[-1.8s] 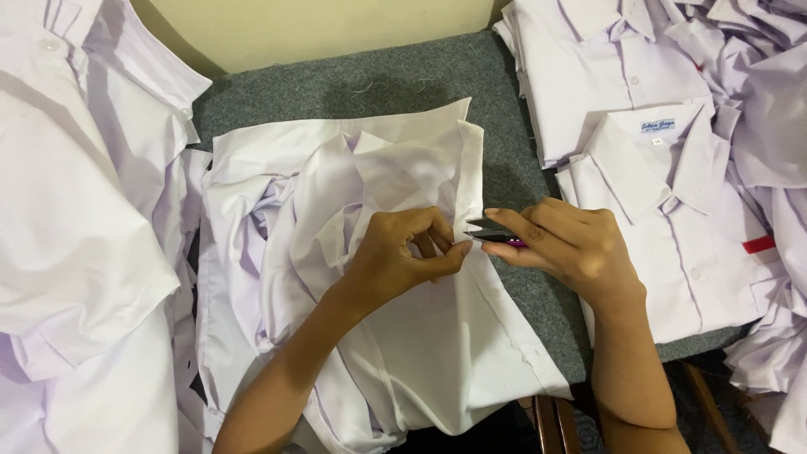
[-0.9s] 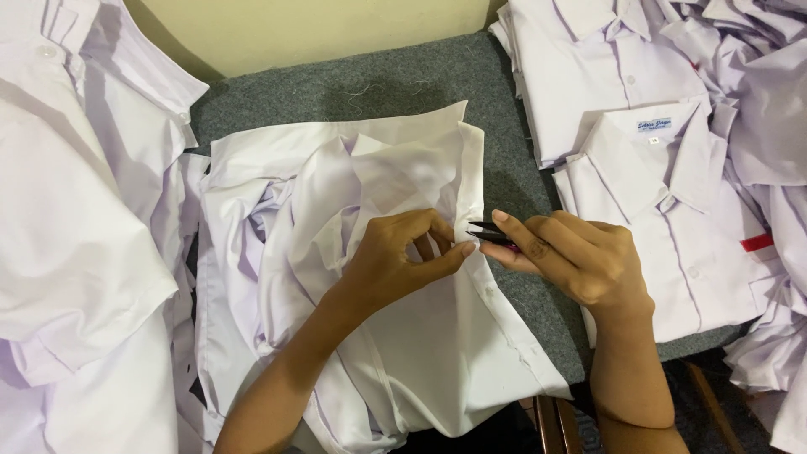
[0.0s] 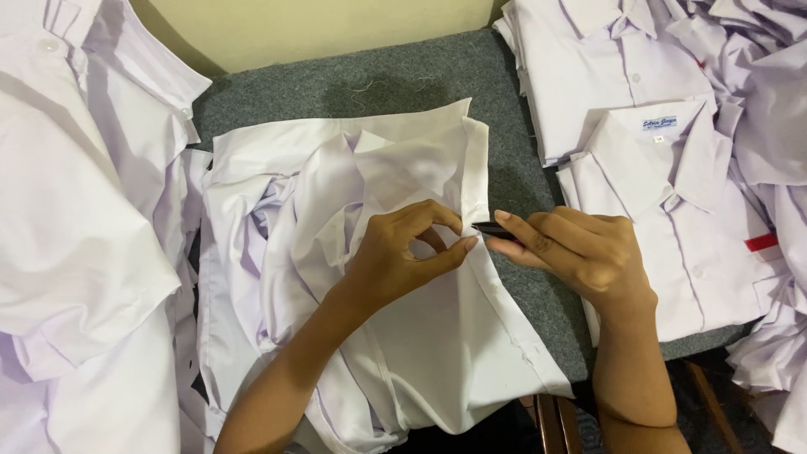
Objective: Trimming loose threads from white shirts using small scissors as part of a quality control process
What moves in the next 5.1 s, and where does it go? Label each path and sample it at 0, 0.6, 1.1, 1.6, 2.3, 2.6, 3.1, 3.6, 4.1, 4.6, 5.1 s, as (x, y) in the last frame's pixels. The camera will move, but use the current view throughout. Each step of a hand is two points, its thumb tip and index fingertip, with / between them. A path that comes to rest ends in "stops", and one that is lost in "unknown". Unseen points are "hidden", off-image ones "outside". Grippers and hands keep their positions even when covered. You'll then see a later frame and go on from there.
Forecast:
black and pink thread snips: (499, 231) (555, 224) (528, 217) (509, 206) (511, 202) (511, 218) (499, 237) (490, 239) (492, 238) (556, 181) (570, 152)
unfolded white shirt: (366, 271) (364, 271) (365, 272) (365, 273) (364, 273) (362, 275) (367, 269) (365, 270) (365, 270) (366, 276) (371, 306)
left hand: (472, 245)/(459, 236) (466, 244)/(457, 227) (471, 245)/(475, 220) (473, 235)/(459, 215) (461, 220)/(459, 220) (451, 213)/(444, 214) (455, 215)/(449, 220) (457, 219)/(449, 224) (461, 221)/(451, 225) (450, 215)/(447, 226) (532, 264)/(518, 255)
right hand: (503, 233)/(501, 216) (529, 237)/(538, 197) (485, 223)/(488, 232) (472, 216)/(476, 224) (479, 209)/(482, 219) (492, 225)/(488, 198) (485, 246)/(497, 232) (481, 248)/(494, 240) (484, 246)/(495, 238) (517, 191)/(546, 164) (541, 140)/(555, 155)

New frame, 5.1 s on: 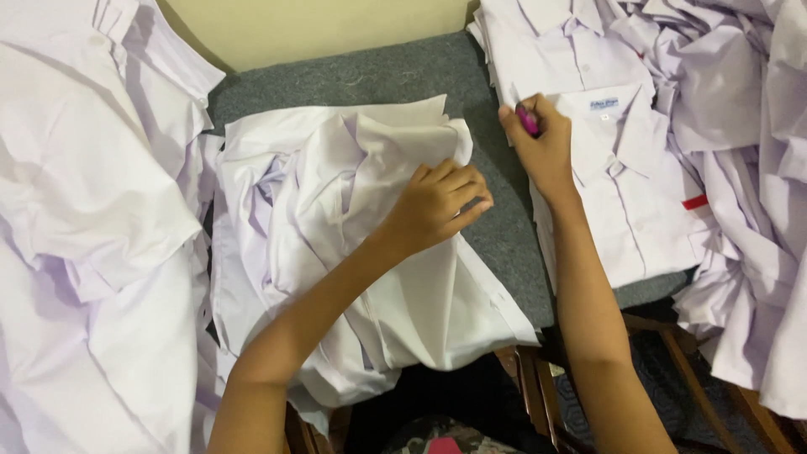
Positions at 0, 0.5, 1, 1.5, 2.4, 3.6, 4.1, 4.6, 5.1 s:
black and pink thread snips: (527, 119) (537, 181) (491, 204) (545, 205) (562, 242) (585, 230) (622, 244) (620, 236) (566, 240)
unfolded white shirt: (359, 242) (358, 248) (359, 248) (371, 243) (369, 227) (368, 232) (372, 224) stops
left hand: (491, 203)/(481, 200) (476, 214)/(484, 198) (448, 213)/(439, 203) (464, 167)/(451, 177) (493, 198)/(455, 210) (488, 198)/(489, 202) (495, 251)/(507, 229) (499, 230)/(487, 221) (500, 231)/(488, 219)
right hand: (503, 108)/(515, 121) (519, 196)/(528, 197) (460, 232)/(485, 221) (488, 236)/(535, 221) (498, 234)/(551, 241) (510, 242)/(561, 234) (530, 251)/(588, 250) (542, 229)/(595, 240) (545, 254)/(550, 215)

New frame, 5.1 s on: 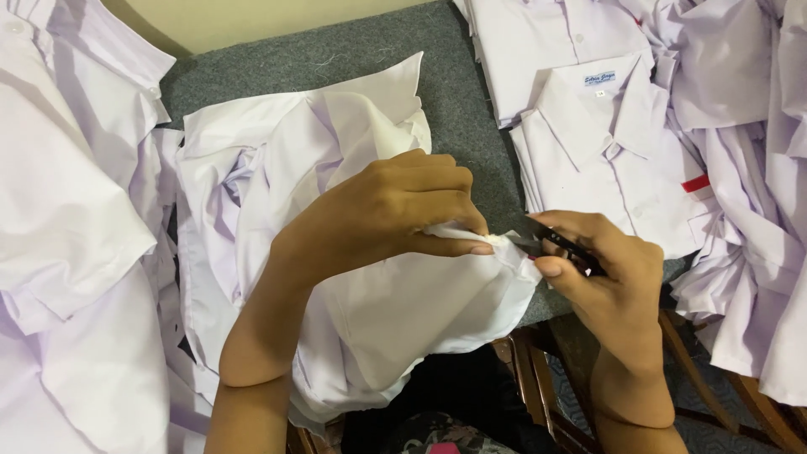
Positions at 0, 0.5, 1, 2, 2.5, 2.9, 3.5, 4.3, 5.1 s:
black and pink thread snips: (560, 248) (552, 256) (552, 255) (544, 256) (558, 253) (581, 196) (526, 222) (578, 233) (537, 243)
left hand: (485, 250)/(471, 235) (488, 250)/(475, 234) (486, 249)/(474, 235) (491, 251)/(479, 239) (491, 250)/(477, 239) (447, 229)/(444, 215) (351, 179)/(353, 166) (468, 241)/(448, 247) (448, 236)/(428, 247)
right hand: (537, 265)/(541, 219) (524, 271)/(531, 230) (527, 264)/(533, 235) (522, 273)/(533, 233) (529, 259)/(544, 229) (542, 232)/(552, 202) (468, 262)/(528, 235) (509, 239)/(568, 246) (515, 269)/(526, 233)

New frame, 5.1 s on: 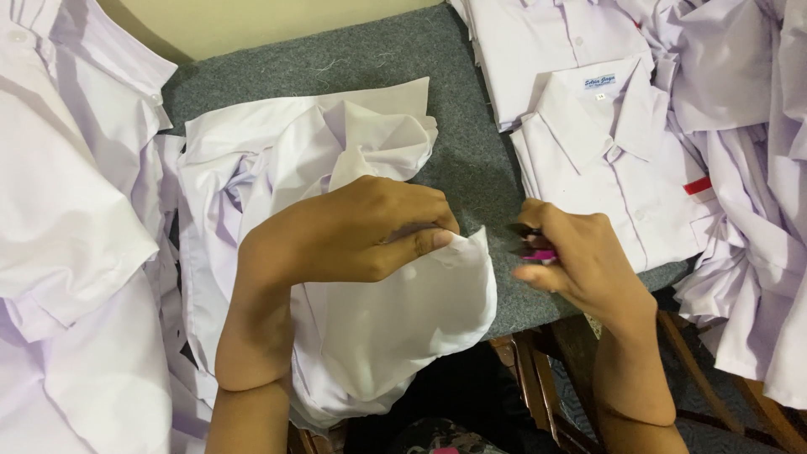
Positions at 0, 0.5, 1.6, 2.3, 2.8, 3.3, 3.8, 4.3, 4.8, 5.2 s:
black and pink thread snips: (537, 247) (500, 260) (531, 232) (546, 279) (574, 235) (551, 215) (507, 234) (510, 232) (530, 226) (512, 230)
left hand: (447, 242)/(428, 252) (449, 244)/(441, 257) (449, 228)/(440, 242) (460, 195)/(463, 162) (458, 244)/(477, 226) (460, 215)/(459, 216) (462, 219)/(451, 221) (466, 212)/(455, 219) stops
right hand: (515, 274)/(526, 237) (482, 276)/(502, 244) (504, 250)/(512, 222) (475, 256)/(530, 263) (498, 234)/(552, 239) (562, 222)/(519, 210) (498, 252)/(496, 213) (498, 246)/(500, 220) (508, 238)/(512, 210) (496, 238)/(499, 214)

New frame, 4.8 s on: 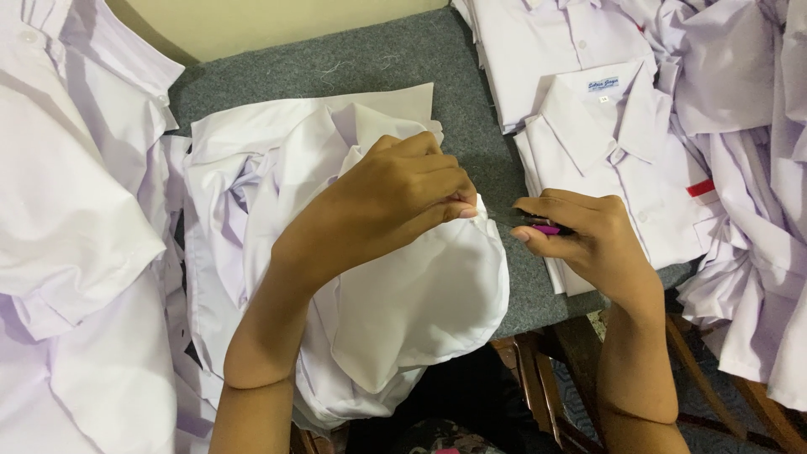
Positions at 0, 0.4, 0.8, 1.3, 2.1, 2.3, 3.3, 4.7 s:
black and pink thread snips: (536, 224) (518, 228) (520, 231) (507, 229) (513, 229) (515, 226) (500, 221) (503, 229)
left hand: (472, 209)/(458, 214) (474, 209)/(460, 213) (473, 208)/(457, 213) (480, 207)/(461, 210) (487, 212)/(468, 207) (481, 201)/(465, 204) (480, 190)/(469, 194) (490, 197)/(479, 199)
right hand: (513, 236)/(517, 209) (502, 236)/(505, 213) (500, 236)/(504, 221) (491, 236)/(500, 214) (495, 236)/(507, 221) (497, 235)/(512, 213) (480, 228)/(494, 197) (475, 225)/(484, 207)

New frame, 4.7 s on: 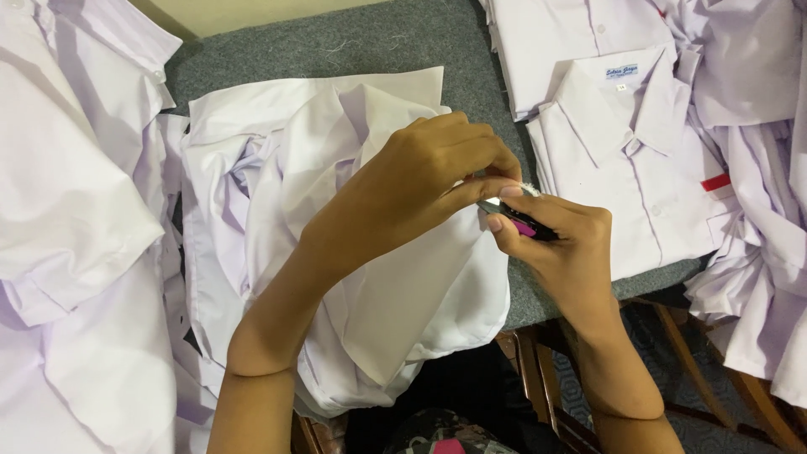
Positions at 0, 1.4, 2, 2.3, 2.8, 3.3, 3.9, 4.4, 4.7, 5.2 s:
black and pink thread snips: (520, 221) (599, 167) (563, 169) (531, 214) (596, 190) (574, 190) (598, 220) (600, 261) (595, 251) (590, 255)
unfolded white shirt: (349, 245) (356, 246) (360, 243) (364, 241) (374, 240) (366, 241) stops
left hand: (515, 186)/(502, 188) (537, 183)/(545, 148) (501, 181)/(441, 198) (434, 193)/(444, 198) (392, 142)/(393, 146) (383, 135)/(381, 143) (523, 231)/(500, 224) (530, 200)/(500, 219) (523, 196)/(522, 150) (523, 191)/(515, 147)
right hand: (491, 216)/(501, 197) (531, 188)/(589, 185) (526, 191)/(536, 147) (479, 240)/(510, 223) (554, 198)/(583, 207) (518, 226)/(569, 203) (540, 238)/(594, 235) (522, 263)/(591, 248) (523, 245)/(588, 244) (513, 257)/(560, 235)

